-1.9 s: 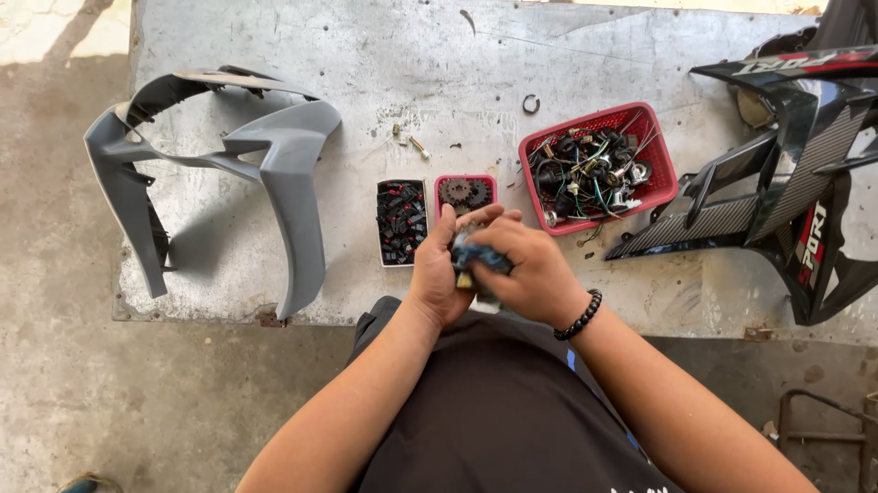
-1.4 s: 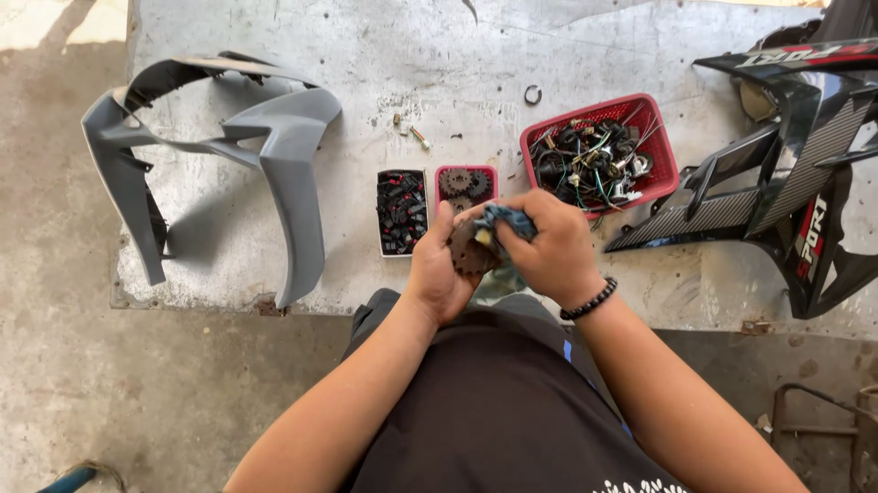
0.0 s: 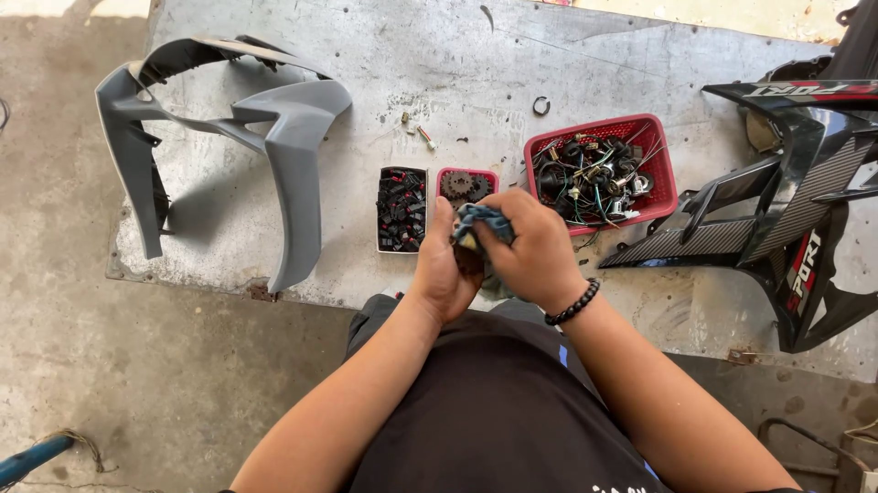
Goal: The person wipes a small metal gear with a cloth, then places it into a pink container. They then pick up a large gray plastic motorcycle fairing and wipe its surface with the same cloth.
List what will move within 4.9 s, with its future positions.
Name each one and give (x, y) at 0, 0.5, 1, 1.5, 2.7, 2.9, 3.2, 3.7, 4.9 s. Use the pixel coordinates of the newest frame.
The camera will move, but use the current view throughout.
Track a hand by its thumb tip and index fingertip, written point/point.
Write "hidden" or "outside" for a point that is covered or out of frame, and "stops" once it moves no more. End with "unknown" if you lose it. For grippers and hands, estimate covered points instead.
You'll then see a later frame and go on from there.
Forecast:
small metal gear: (469, 256) (445, 241) (428, 229) (474, 230) (455, 220) (454, 206) (453, 212) (458, 205) (468, 224)
blue-green cloth: (484, 236) (463, 238) (447, 210) (504, 239) (484, 234) (469, 240) (474, 248) (472, 247) (481, 266)
left hand: (430, 207)/(486, 207) (414, 190)/(474, 182) (399, 172)/(457, 173) (448, 185)/(504, 181) (433, 175)/(484, 180) (429, 166)/(485, 168) (429, 167)/(485, 174) (437, 162)/(493, 170) (443, 174)/(502, 182)
right hand: (476, 227)/(474, 209) (447, 254)/(446, 213) (429, 205)/(446, 178) (493, 230)/(494, 209) (480, 218)/(475, 203) (451, 242)/(446, 220) (459, 246)/(455, 223) (458, 245)/(452, 225) (466, 267)/(461, 249)

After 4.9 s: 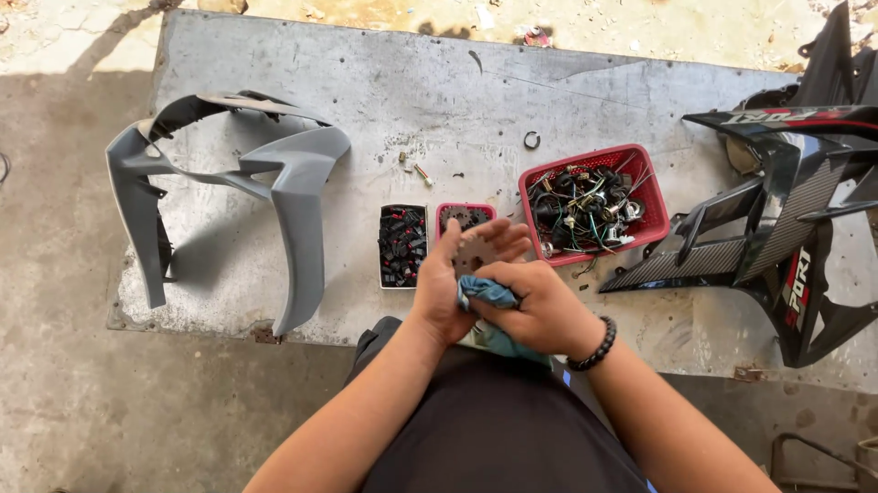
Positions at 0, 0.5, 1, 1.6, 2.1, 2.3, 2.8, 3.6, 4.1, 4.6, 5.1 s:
blue-green cloth: (491, 304) (497, 255) (498, 293) (505, 283) (491, 291) (498, 263) (503, 278) (506, 282) (507, 224) (485, 239) (477, 262)
left hand: (447, 215)/(504, 218) (451, 220)/(494, 222) (445, 219)/(495, 223) (450, 216)/(498, 225) (446, 206)/(498, 214) (460, 221)/(500, 230) (449, 221)/(492, 235) (454, 216)/(499, 229) (470, 198)/(511, 202) (457, 211)/(496, 209) (429, 200)/(485, 198)
right hand: (476, 306)/(471, 289) (485, 243)/(484, 227) (495, 280)/(485, 264) (500, 264)/(498, 251) (477, 288)/(473, 274) (484, 253)/(481, 246) (499, 251)/(502, 246) (499, 271)/(496, 265) (512, 226)/(517, 191) (489, 267)/(497, 187) (477, 279)/(480, 265)

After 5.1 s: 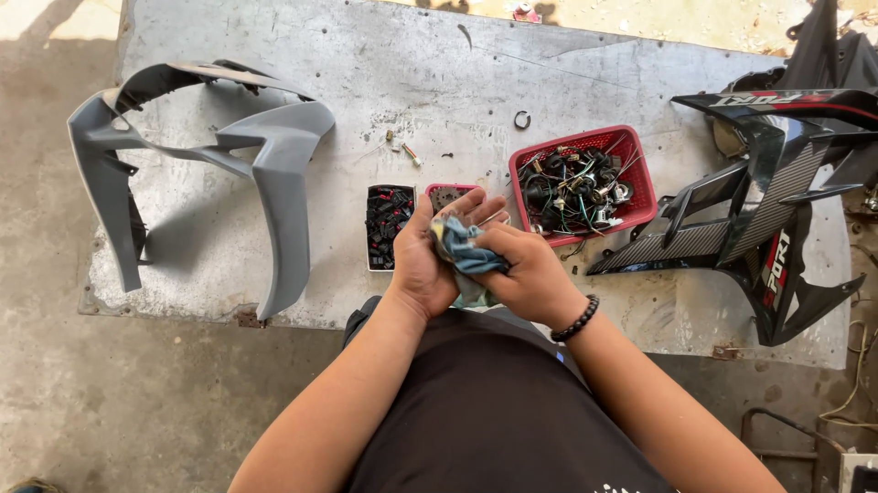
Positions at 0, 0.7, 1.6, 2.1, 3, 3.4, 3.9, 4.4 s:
small metal gear: hidden (465, 256) (446, 267) hidden hidden (472, 258) (465, 262) (478, 263)
blue-green cloth: (468, 255) (481, 246) (461, 251) (476, 265) (478, 266) (494, 235) (488, 262) (501, 258)
left hand: (418, 191)/(476, 189) (429, 197)/(460, 208) (416, 195)/(496, 185) (437, 199)/(504, 198) (422, 204)/(490, 203) (442, 217)/(497, 214) (436, 216)/(491, 223) (451, 217)/(500, 219)
right hand: (468, 271)/(470, 257) (484, 236)/(480, 236) (467, 258)/(476, 247) (452, 289)/(478, 260) (489, 286)/(486, 274) (495, 237)/(507, 235) (495, 266)/(496, 255) (498, 245)/(502, 238)

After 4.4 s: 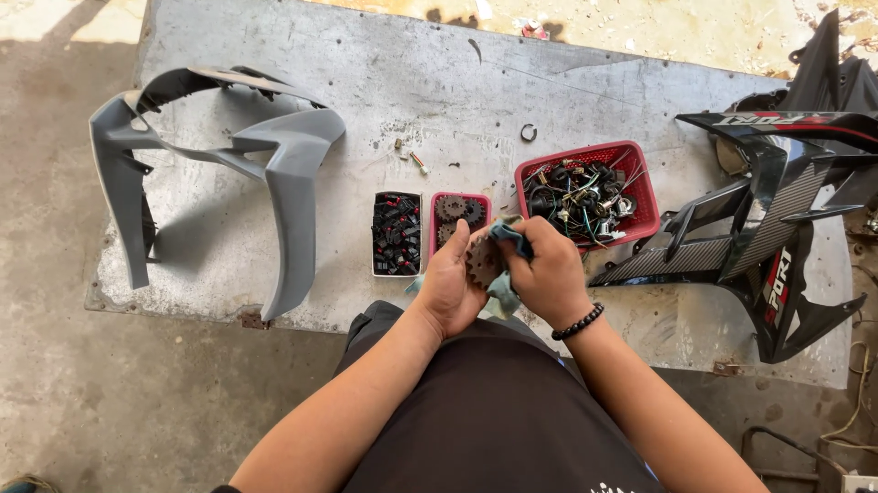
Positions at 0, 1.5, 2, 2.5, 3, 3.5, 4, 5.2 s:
small metal gear: (483, 262) (473, 265) (475, 255) (466, 260) (464, 258) (463, 242) (464, 259) (463, 239)
blue-green cloth: (506, 257) (497, 259) (487, 280) (480, 265) (491, 259) (476, 267) (483, 258) (472, 267)
left hand: (458, 216)/(505, 219) (447, 222)/(494, 223) (436, 211)/(496, 219) (434, 208)/(494, 216) (429, 213)/(485, 222) (424, 199)/(484, 209) (439, 211)/(495, 220) (425, 196)/(484, 205)
right hand: (503, 245)/(508, 238) (491, 252)/(495, 242) (481, 279)/(484, 267) (474, 265)/(474, 251) (480, 250)/(489, 240) (468, 277)/(469, 248) (483, 262)/(479, 243) (474, 268)/(467, 252)

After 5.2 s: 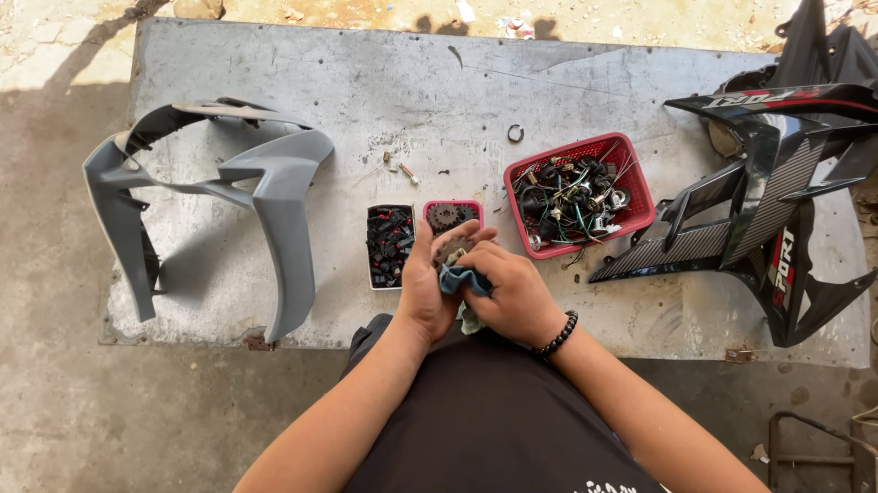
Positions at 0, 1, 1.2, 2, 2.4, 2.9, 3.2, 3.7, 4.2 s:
small metal gear: (454, 256) (455, 268) (452, 259) (456, 272) (450, 268) (455, 274) (458, 274) (460, 279) (459, 266)
blue-green cloth: (464, 283) (481, 265) (462, 286) (475, 272) (469, 290) (473, 274) (478, 275) (486, 283) (469, 288)
left hand: (412, 217)/(473, 220) (410, 225)/(472, 229) (406, 221)/(472, 224) (424, 226)/(483, 233) (414, 223)/(469, 227) (428, 229)/(477, 235) (430, 230)/(479, 235) (433, 234)/(480, 240) (427, 226)/(482, 229)
right hand: (465, 284)/(457, 269) (476, 263)/(476, 247) (465, 285)/(460, 268) (472, 273)/(470, 260) (463, 295)/(462, 277) (470, 277)/(469, 259) (474, 276)/(472, 261) (483, 285)/(488, 281) (461, 296)/(468, 286)

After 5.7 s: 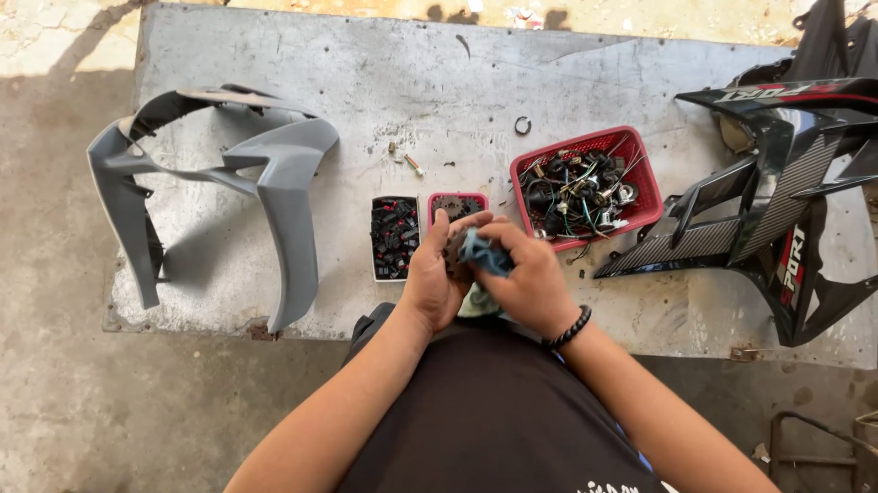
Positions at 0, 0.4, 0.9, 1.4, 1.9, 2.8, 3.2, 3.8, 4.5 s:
small metal gear: (460, 256) (454, 254) (464, 264) (480, 264) (501, 276) (496, 267) (468, 273) (439, 252) (461, 257)
blue-green cloth: (484, 260) (467, 264) (487, 254) (498, 273) (525, 266) (513, 281) (493, 304) (457, 284) (483, 287)
left hand: (433, 208)/(485, 212) (427, 204)/(485, 213) (435, 207)/(491, 223) (453, 208)/(511, 222) (469, 223)/(528, 228) (458, 229)/(514, 221) (438, 245)/(468, 227) (426, 222)/(449, 211) (437, 224)/(471, 217)
right hand: (468, 264)/(476, 236) (457, 280)/(462, 253) (468, 254)/(482, 228) (486, 270)/(490, 258) (513, 254)/(518, 246) (499, 275)/(499, 272) (482, 300)/(485, 295) (445, 274)/(454, 268) (471, 282)/(481, 280)

